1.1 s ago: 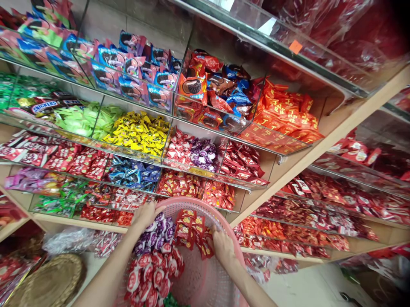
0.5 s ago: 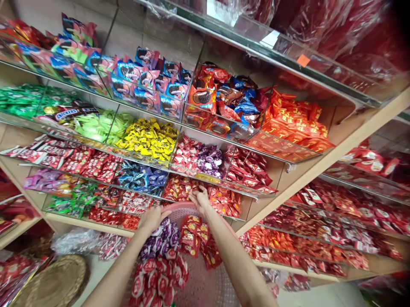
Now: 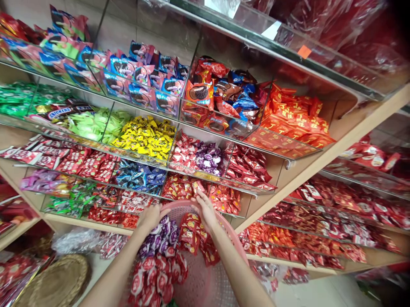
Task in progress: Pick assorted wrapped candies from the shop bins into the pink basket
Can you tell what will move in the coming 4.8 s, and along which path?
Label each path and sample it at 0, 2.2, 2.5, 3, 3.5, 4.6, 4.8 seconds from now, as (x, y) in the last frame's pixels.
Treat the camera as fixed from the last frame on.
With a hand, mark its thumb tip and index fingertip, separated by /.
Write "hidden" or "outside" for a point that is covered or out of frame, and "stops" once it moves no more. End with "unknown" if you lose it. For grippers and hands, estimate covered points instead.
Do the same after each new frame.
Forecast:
red and gold candy packet: (199, 194) hidden (213, 243) hidden hidden hidden hidden
red and gold candy packet: hidden hidden hidden hidden (200, 184) (205, 195) (204, 196)

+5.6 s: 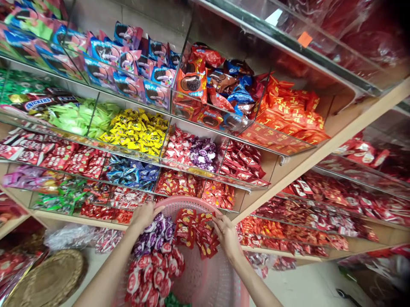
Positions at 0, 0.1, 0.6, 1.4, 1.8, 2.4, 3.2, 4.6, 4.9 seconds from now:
red and gold candy packet: (208, 218) (209, 220) (210, 228) (206, 225) (206, 225) hidden hidden hidden hidden
red and gold candy packet: hidden hidden hidden hidden hidden (185, 183) (200, 215) hidden hidden
left hand: (164, 206)/(155, 210) (164, 206)/(154, 210) (164, 207)/(154, 214) (163, 210)/(153, 216) stops
right hand: (215, 223)/(210, 220) (216, 226)/(212, 226) (219, 237)/(212, 234) (208, 227)/(209, 221) (208, 224)/(211, 221) (182, 195)/(182, 185) (202, 218)/(203, 213) (184, 198)/(184, 190) unknown

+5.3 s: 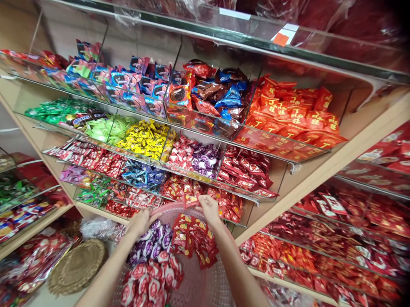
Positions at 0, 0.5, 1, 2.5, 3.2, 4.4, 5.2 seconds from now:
red and gold candy packet: (192, 201) (197, 212) (192, 219) hidden hidden hidden hidden
red and gold candy packet: hidden hidden hidden (185, 184) (188, 201) hidden hidden
right hand: (200, 196)/(198, 199) (204, 208)/(203, 210) (198, 216)/(196, 220) (183, 189)/(181, 189) (197, 199)/(198, 201) unknown

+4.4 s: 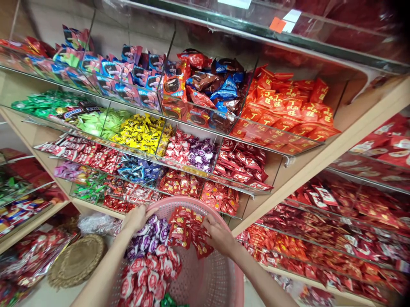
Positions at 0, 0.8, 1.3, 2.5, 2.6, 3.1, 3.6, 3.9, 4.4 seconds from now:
pink plastic basket: (178, 258) (177, 258) (177, 257) (176, 249) (175, 249) (175, 249) (175, 248) (175, 251) (174, 253)
red and gold candy packet: hidden hidden hidden hidden hidden (191, 181) (186, 187) (183, 196) (194, 204)

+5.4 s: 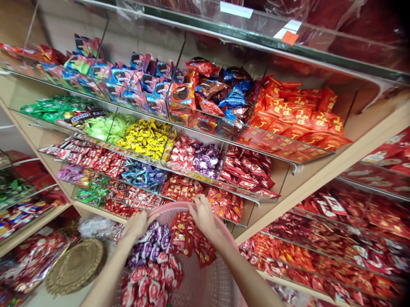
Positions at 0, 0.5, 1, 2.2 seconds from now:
red and gold candy packet: hidden hidden (192, 186) (201, 246)
right hand: (191, 205)/(190, 199) (189, 188)/(189, 185) (187, 190)/(189, 188) (201, 237)/(201, 236)

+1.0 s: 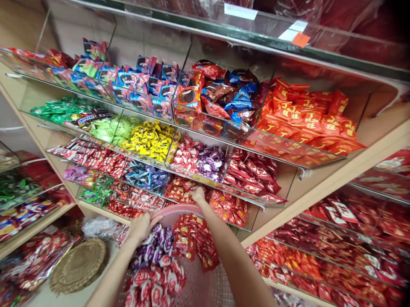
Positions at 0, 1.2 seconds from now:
red and gold candy packet: (195, 188) (205, 250)
right hand: (190, 192)/(192, 190) (205, 241)/(204, 240)

